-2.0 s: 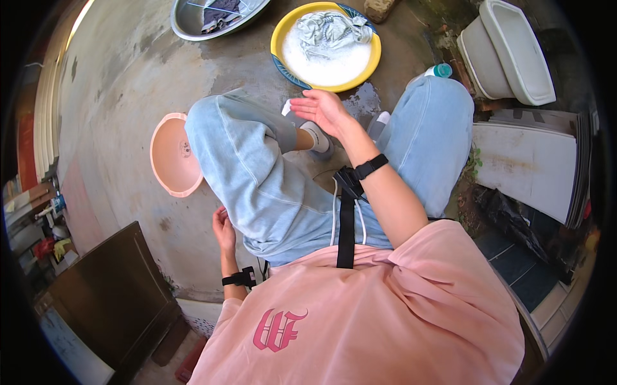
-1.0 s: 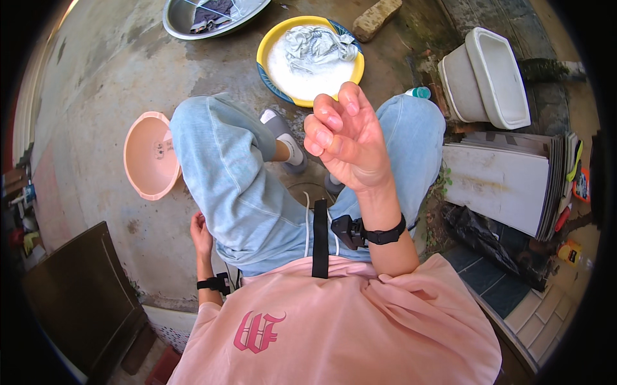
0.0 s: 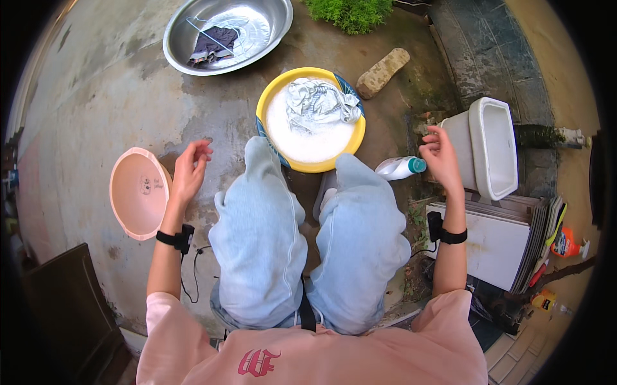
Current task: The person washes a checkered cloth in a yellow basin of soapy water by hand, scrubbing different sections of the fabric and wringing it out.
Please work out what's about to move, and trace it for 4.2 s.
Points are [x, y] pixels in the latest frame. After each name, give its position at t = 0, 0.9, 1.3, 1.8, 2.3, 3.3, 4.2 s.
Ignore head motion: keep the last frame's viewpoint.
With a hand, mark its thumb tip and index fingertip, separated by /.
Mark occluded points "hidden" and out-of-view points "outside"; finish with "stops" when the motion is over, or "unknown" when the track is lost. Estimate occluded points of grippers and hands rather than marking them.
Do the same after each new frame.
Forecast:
light grey garment with checkered trim: [319, 103] [304, 125] [305, 123] [307, 138] [312, 145] [310, 156] [311, 150]
left hand: [203, 156]/[206, 144] [297, 119]/[307, 103] [287, 127]/[292, 122] [294, 155]/[308, 118] [287, 146]/[287, 143] [303, 165]/[297, 136] [297, 123]/[303, 119]
right hand: [422, 147]/[429, 129] [319, 137]/[321, 120] [314, 148]/[316, 132] [307, 156]/[314, 129] [310, 150]/[313, 151] [314, 158]/[305, 126] [325, 142]/[327, 139]

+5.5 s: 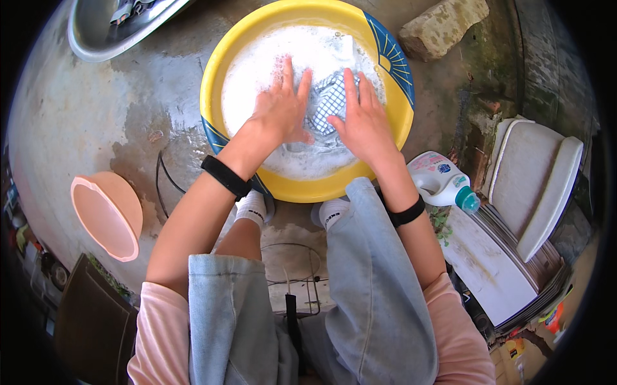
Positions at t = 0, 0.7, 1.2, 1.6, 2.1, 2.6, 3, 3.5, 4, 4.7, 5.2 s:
light grey garment with checkered trim: [326, 106] [321, 123] [322, 112] [324, 106] [309, 109] [309, 114] [306, 115] [311, 113] [331, 109] [322, 104] [322, 118]
left hand: [303, 132]/[304, 71] [288, 109]/[286, 107] [307, 81]/[329, 72] [297, 76]/[306, 42] [277, 94]/[298, 70] [285, 125]/[307, 69] [286, 117]/[293, 96] [295, 110]/[293, 108] [308, 81]/[345, 66] [310, 98]/[323, 64] [308, 131]/[313, 68]
right hand: [331, 119]/[347, 72] [328, 110]/[327, 105] [321, 115]/[333, 100] [340, 86]/[350, 49] [336, 107]/[332, 81] [323, 120]/[320, 79] [317, 135]/[315, 110] [322, 114]/[320, 111] [339, 129]/[360, 93] [337, 99]/[335, 75] [334, 129]/[327, 75]

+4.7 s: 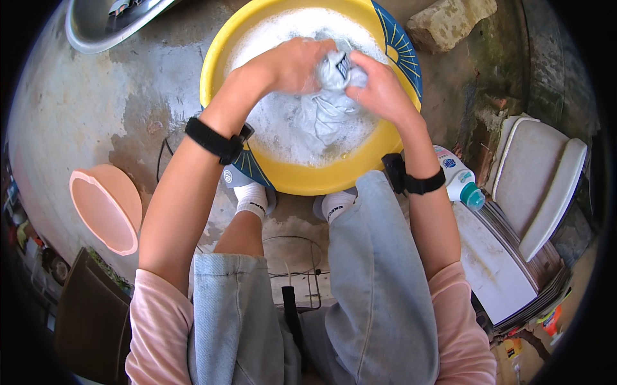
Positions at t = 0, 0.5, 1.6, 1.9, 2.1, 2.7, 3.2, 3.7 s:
light grey garment with checkered trim: [330, 94] [329, 109] [326, 97] [317, 99] [305, 84] [306, 73] [321, 80] [322, 77]
left hand: [317, 88]/[332, 54] [315, 122]/[321, 58] [306, 94]/[315, 84] [288, 92]/[314, 66] [273, 74]/[302, 48] [287, 62]/[303, 24] [310, 102]/[318, 45] [303, 75]/[305, 69]
right hand: [345, 90]/[344, 65] [342, 121]/[335, 65] [336, 114]/[337, 97] [324, 107]/[336, 74] [319, 102]/[329, 79] [323, 72]/[317, 30] [337, 80]/[328, 42] [337, 80]/[334, 78]

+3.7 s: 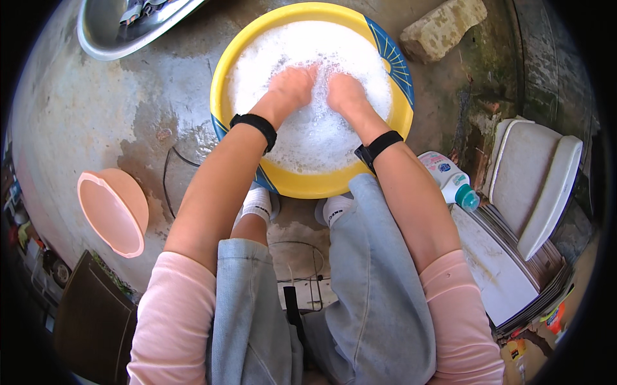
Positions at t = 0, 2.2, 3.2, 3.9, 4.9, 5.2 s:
light grey garment with checkered trim: [320, 89] [310, 79] [338, 83] [357, 92] [355, 99] [359, 103]
left hand: [302, 87]/[304, 81] [261, 59]/[255, 54] [290, 140]/[300, 130] [316, 102]/[333, 73] [301, 105]/[313, 92] [305, 94]/[305, 80]
right hand: [334, 91]/[331, 89] [365, 50]/[361, 53] [391, 66]/[355, 46] unknown

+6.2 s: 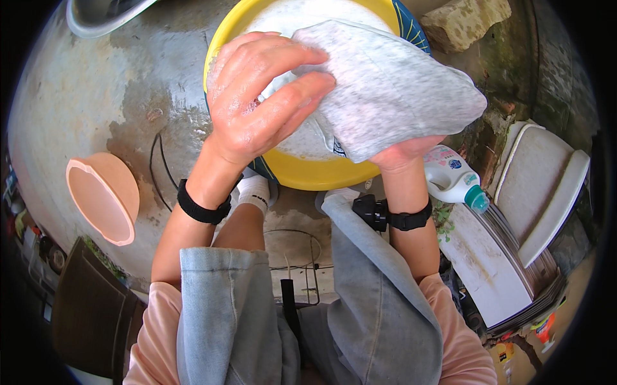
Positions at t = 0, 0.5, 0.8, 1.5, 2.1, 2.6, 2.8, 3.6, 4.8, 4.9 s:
light grey garment with checkered trim: [381, 89] [365, 88] [369, 88] [336, 75] [324, 67] [331, 71] [323, 66] [314, 71] [335, 82] [338, 89]
left hand: [315, 86]/[324, 77] [323, 80]/[329, 41] [312, 78]/[336, 63] [310, 45]/[300, 40] [333, 103]/[331, 90] [303, 67]/[315, 38] [281, 64]/[299, 51] [308, 21]/outside [303, 76]/[299, 66] [301, 85]/[299, 74]

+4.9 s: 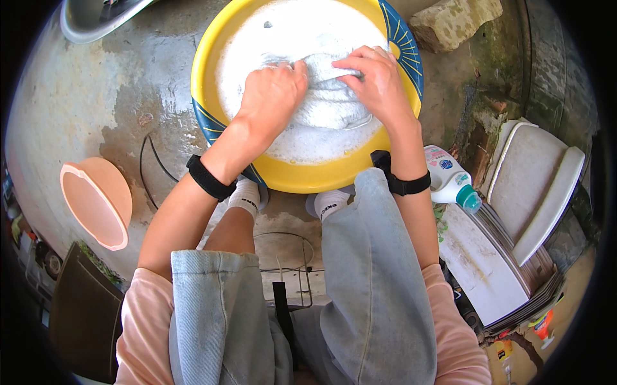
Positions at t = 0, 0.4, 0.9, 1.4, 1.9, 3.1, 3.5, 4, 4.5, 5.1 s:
light grey garment with checkered trim: [325, 91] [330, 93] [329, 137] [317, 94] [312, 89] [317, 77] [309, 87] [324, 64] [358, 52] [364, 64]
left hand: [288, 88]/[287, 77] [290, 116]/[296, 104] [271, 177]/[288, 163] [305, 79]/[308, 46] [299, 117]/[305, 47] [304, 67]/[313, 51] [305, 57]/[300, 36] [317, 63]/[322, 26] outside [304, 66]/[296, 60]
right hand: [346, 79]/[338, 65] [365, 120]/[373, 112] [374, 199]/[378, 169] [320, 66]/[342, 55] [315, 109]/[314, 55] [322, 79]/[328, 62] [320, 52]/[341, 46] [374, 67]/[401, 67] [467, 45]/[465, 22] [433, 38]/[429, 22]

